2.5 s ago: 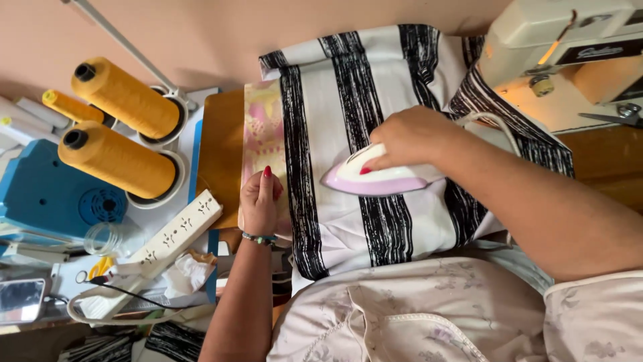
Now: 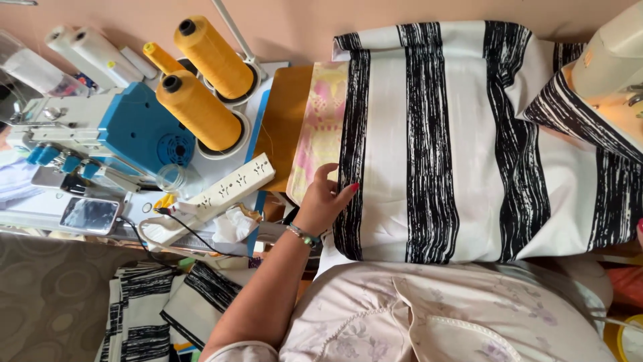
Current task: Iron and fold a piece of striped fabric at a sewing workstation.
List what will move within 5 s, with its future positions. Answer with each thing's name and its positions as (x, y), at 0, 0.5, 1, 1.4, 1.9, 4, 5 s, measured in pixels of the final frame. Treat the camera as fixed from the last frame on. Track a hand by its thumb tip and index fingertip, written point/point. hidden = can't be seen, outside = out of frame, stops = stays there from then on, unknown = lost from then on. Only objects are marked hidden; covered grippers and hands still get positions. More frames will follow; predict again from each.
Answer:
large black and white striped fabric: (457, 151) (457, 148) (461, 152) (419, 159) (423, 154) (405, 138) (394, 142)
left hand: (354, 187)/(335, 169) (360, 134)/(354, 115) (321, 90)/(322, 74) (300, 118)/(297, 118) (323, 83)/(307, 78) (328, 209)/(324, 204) (274, 158)/(255, 132)

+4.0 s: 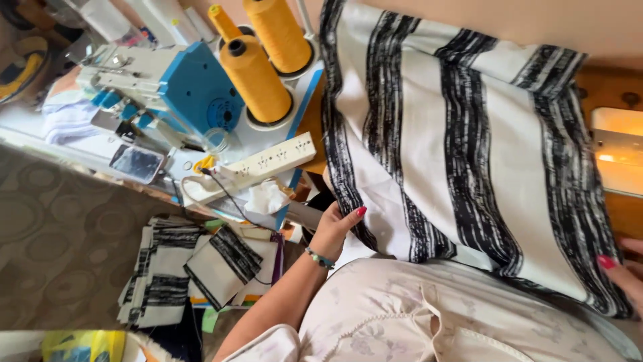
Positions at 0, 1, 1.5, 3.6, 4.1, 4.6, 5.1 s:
white and lilac iron: outside outside outside (625, 203) (487, 72) (443, 135) (482, 161)
large black and white striped fabric: (462, 156) (439, 158) (442, 161) (422, 146) stops
left hand: (361, 209)/(357, 203) (319, 150)/(306, 121) (358, 158)/(350, 130) (410, 159)/(420, 153) (391, 136)/(394, 128) (379, 135)/(376, 123) (386, 139)/(383, 129)

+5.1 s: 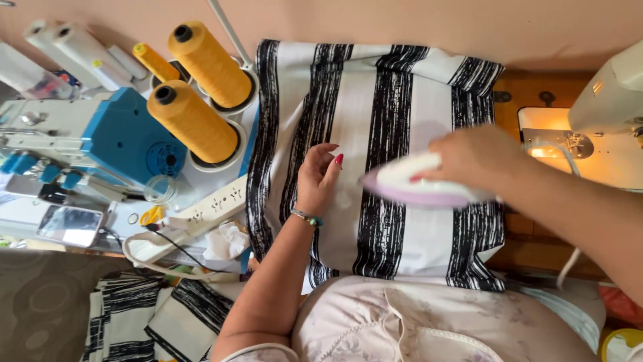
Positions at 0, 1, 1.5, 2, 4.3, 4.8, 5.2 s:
white and lilac iron: (429, 182) (447, 183) (465, 150) (471, 120) hidden hidden hidden
snack wrapped in white napkin: (226, 241) (226, 241) (226, 241) (226, 241) (262, 277) hidden hidden
left hand: (339, 159)/(335, 149) (344, 161)/(343, 154) (347, 160)/(345, 155) (348, 160)/(347, 155) (242, 301)/(243, 294) outside outside
right hand: (418, 174)/(439, 163) (426, 184)/(452, 165) (445, 141)/(472, 129) (437, 112)/(471, 108) unknown

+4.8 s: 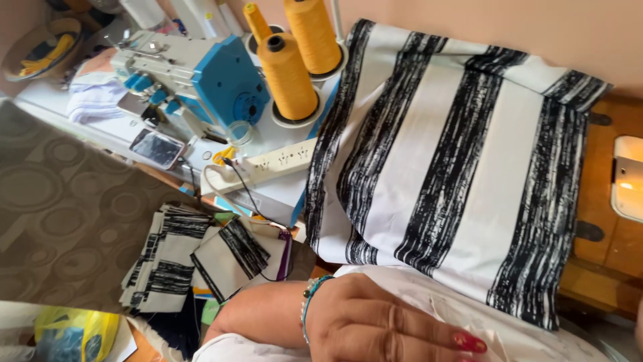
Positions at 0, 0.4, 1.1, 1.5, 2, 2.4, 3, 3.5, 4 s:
left hand: outside/(452, 357) outside outside outside outside outside outside outside outside

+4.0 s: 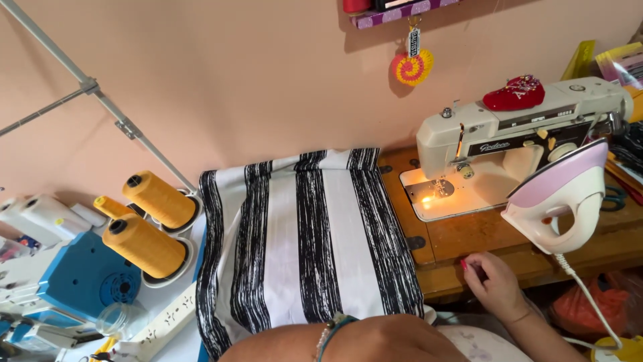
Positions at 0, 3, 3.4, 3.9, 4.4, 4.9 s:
snack wrapped in white napkin: hidden outside (153, 333) (177, 337) (171, 342) (171, 342)
left hand: outside outside/(192, 354) (157, 342)/(145, 336) (171, 342)/(160, 348) (186, 348)/(138, 352) outside

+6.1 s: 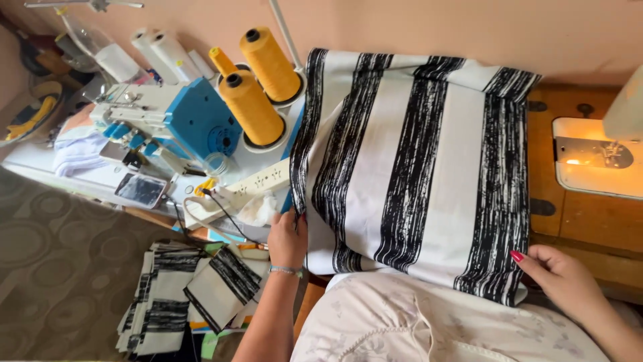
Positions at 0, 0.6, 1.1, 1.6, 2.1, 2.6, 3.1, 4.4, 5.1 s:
large black and white striped fabric: (414, 171) (413, 176) (429, 136) (428, 161) (440, 162) (440, 167) stops
left hand: (301, 219)/(296, 214) (321, 216)/(327, 188) (331, 63)/(315, 41) (335, 93)/(320, 59) (345, 93)/(341, 91) (365, 65)/(335, 76) (353, 69)/(359, 61) (368, 59)/(378, 66) (357, 46)/(358, 39)
right hand: (518, 259)/(524, 274) (496, 226)/(502, 216) (547, 107)/(553, 100) (552, 79)/(564, 55) (571, 49)/(572, 28) (489, 57)/(484, 36) (503, 55)/(510, 40) (469, 87)/(485, 58) (488, 68)/(504, 49)

